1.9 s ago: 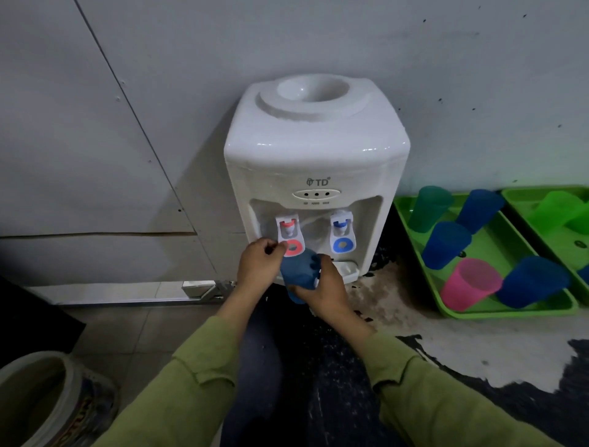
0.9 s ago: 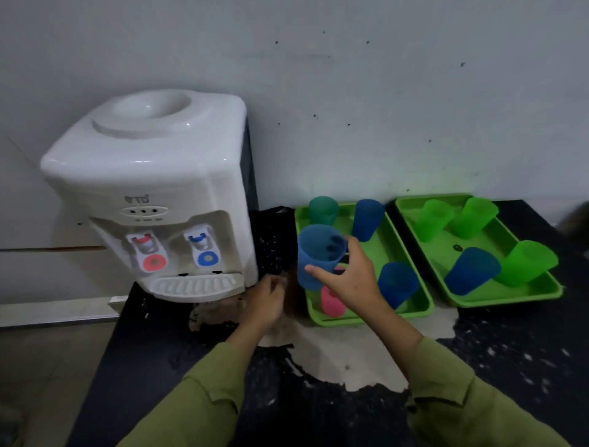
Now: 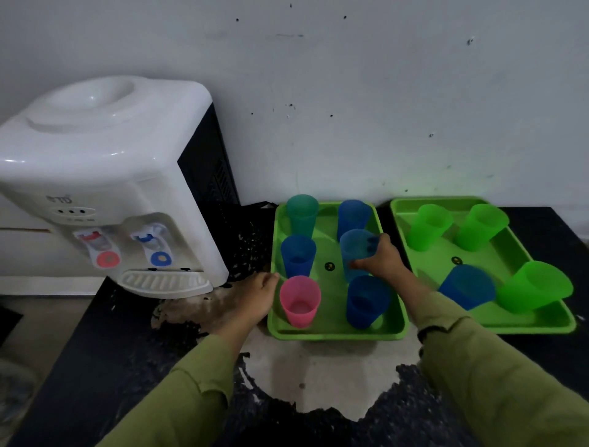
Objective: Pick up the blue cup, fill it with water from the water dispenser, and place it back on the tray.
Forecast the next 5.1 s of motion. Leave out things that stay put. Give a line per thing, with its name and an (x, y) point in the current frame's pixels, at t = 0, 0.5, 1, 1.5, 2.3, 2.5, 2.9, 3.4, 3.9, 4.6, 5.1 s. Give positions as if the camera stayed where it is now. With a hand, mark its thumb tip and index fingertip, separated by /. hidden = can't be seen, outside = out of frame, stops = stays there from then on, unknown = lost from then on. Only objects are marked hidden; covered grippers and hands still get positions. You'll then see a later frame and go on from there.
dark blue plastic cup: (353, 217) (353, 217) (353, 217) (355, 220) (324, 200) (281, 223) (182, 281) (117, 301) (123, 299) (118, 272) (124, 270)
left hand: (279, 269)/(281, 277) (273, 233)/(274, 230) (361, 217)/(343, 191) (363, 224)/(345, 201) (333, 205)/(309, 171) (284, 234)/(262, 197) (180, 299)/(158, 257) (111, 299)/(91, 281) (125, 297)/(106, 282) (121, 283)/(99, 252) (115, 285)/(99, 255)
right hand: (348, 264)/(371, 242) (348, 267)/(369, 243) (391, 259)/(385, 242) (388, 264)/(385, 242) (336, 230)/(350, 196) (278, 256)/(293, 216) (175, 310)/(188, 266) (155, 279)/(184, 244) (152, 266)/(192, 241) (158, 278)/(185, 253) (107, 254)/(121, 257)

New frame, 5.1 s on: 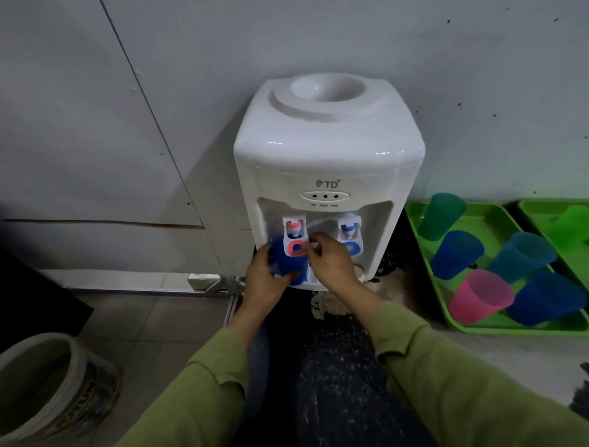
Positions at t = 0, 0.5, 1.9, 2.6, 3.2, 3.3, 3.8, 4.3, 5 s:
dark blue plastic cup: (290, 260) (291, 260) (293, 261) (293, 262) (292, 261) (292, 262) (291, 261) (299, 279) (454, 258)
red and white tap lever: (296, 246) (300, 248) (303, 228) (303, 228) (303, 241) (303, 249) (297, 246) stops
left hand: (296, 273)/(280, 243) (297, 271)/(279, 246) (298, 273)/(282, 241) (298, 273)/(283, 241) (297, 273)/(281, 244) (297, 273)/(281, 246) (296, 271)/(282, 244) (309, 284)/(287, 257) (425, 261)/(391, 233)
right hand: (303, 242)/(308, 246) (315, 238)/(318, 254) (340, 200)/(351, 157) (331, 200)/(347, 171) (306, 237)/(320, 250) (306, 244)/(323, 257) (306, 248)/(309, 252) (338, 278)/(342, 272) (459, 228)/(458, 222)

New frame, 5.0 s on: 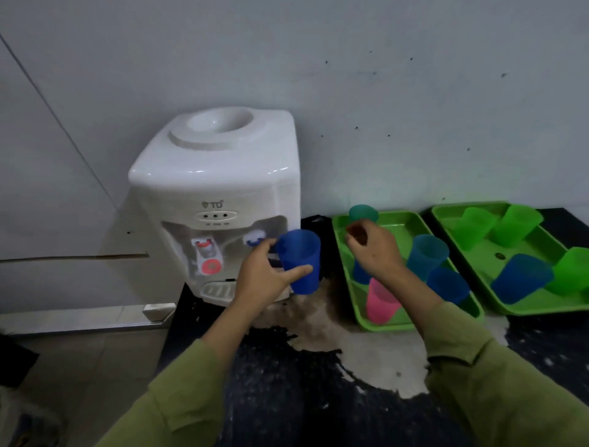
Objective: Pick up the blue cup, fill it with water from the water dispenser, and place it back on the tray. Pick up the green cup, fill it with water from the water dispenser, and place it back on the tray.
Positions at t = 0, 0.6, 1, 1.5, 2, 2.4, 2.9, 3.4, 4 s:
dark blue plastic cup: (300, 261) (407, 191) (413, 209) (409, 222) stops
teal green plastic cup: (363, 216) (363, 216) (363, 216) (363, 216) (363, 216) (363, 216) (360, 222) (361, 206) (314, 272)
left hand: (310, 267)/(288, 245) (421, 196)/(393, 179) (425, 217)/(400, 201) (420, 232)/(397, 216) (417, 215)/(393, 202) (354, 204)/(350, 211) (346, 226)/(350, 240) (346, 236)/(353, 249) (281, 285)/(285, 288)
right hand: (347, 235)/(349, 230) (433, 207)/(434, 204) (436, 229)/(446, 235) (434, 236)/(436, 246) (435, 224)/(436, 225) (394, 210)/(395, 196) (362, 224)/(370, 206) (360, 209)/(373, 186) (302, 270)/(323, 243)

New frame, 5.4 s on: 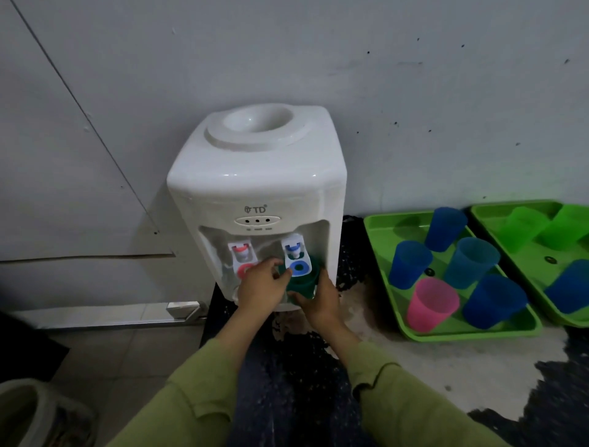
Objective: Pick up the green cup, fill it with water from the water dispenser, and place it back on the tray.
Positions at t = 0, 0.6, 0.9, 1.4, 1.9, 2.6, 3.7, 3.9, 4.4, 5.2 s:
teal green plastic cup: (305, 279) (306, 280) (306, 279) (303, 278) (304, 279) (303, 278) (306, 284) (308, 289) (342, 297) (412, 206)
left hand: (290, 266)/(283, 261) (286, 270)/(285, 276) (281, 269)/(283, 275) (272, 257)/(278, 270) (272, 256)/(279, 267) (276, 253)/(279, 268) (287, 266)/(285, 270) (286, 266)/(285, 269) (298, 283)/(298, 291) (384, 265)/(376, 272)
right hand: (287, 294)/(307, 268) (292, 295)/(309, 268) (292, 295)/(309, 266) (296, 296)/(312, 269) (295, 298)/(311, 272) (291, 294)/(311, 268) (291, 299)/(311, 276) (297, 306)/(317, 282) (331, 313)/(353, 289) (404, 217)/(420, 191)

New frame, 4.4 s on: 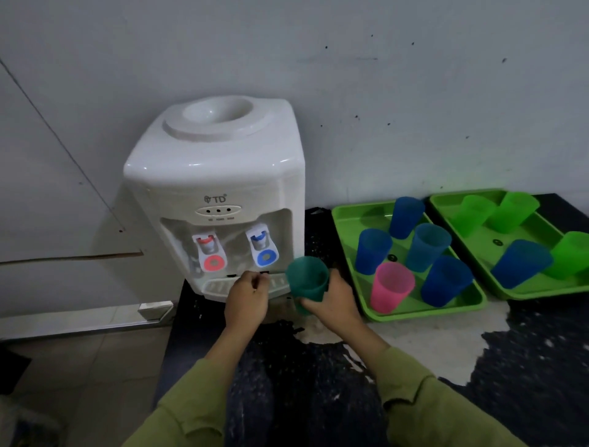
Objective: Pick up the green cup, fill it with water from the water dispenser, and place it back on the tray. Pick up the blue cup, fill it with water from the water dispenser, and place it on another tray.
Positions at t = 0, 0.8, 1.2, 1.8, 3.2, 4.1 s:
teal green plastic cup: (307, 283) (372, 196) (366, 211) (367, 217) stops
blue plastic cup: (522, 264) (522, 264) (522, 264) (522, 264) (500, 263) (496, 251)
left hand: (264, 272)/(265, 280) (349, 252)/(342, 259) (346, 255)/(347, 267) (354, 267)/(360, 274) (551, 275)/(502, 242) (545, 255)/(505, 231)
right hand: (296, 299)/(318, 275) (365, 206)/(380, 181) (361, 223)/(374, 204) (388, 213)/(397, 202) (561, 302)/(550, 286) (526, 280)/(528, 258)

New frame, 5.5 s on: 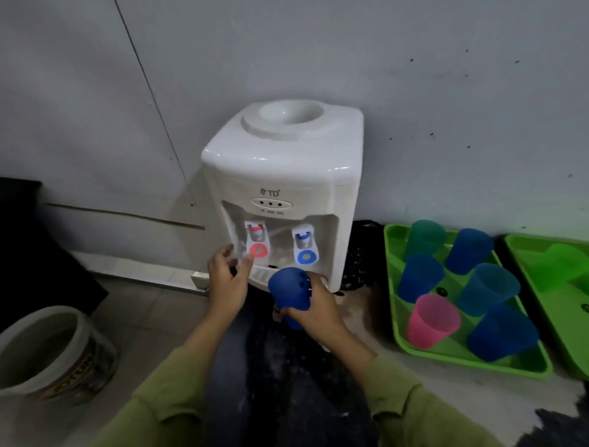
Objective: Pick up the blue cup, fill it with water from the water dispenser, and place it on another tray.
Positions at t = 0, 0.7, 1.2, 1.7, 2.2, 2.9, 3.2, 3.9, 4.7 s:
blue plastic cup: (292, 295) (258, 264) (252, 263) (253, 264) (257, 261) (258, 262) (258, 262) (258, 262) (253, 263)
red and white tap lever: (259, 249) (259, 249) (259, 249) (262, 254) (262, 234) (269, 236) (269, 236) (269, 236) (261, 250)
left hand: (248, 255)/(234, 246) (235, 245)/(225, 229) (248, 272)/(236, 248) (262, 271)/(253, 245) stops
right hand: (280, 310)/(296, 276) (246, 272)/(273, 249) (258, 265)/(271, 244) (268, 252)/(271, 257) (268, 224)/(273, 233) (283, 200)/(294, 162) (285, 200)/(295, 162) (255, 217)/(267, 222) (266, 246)/(271, 252)

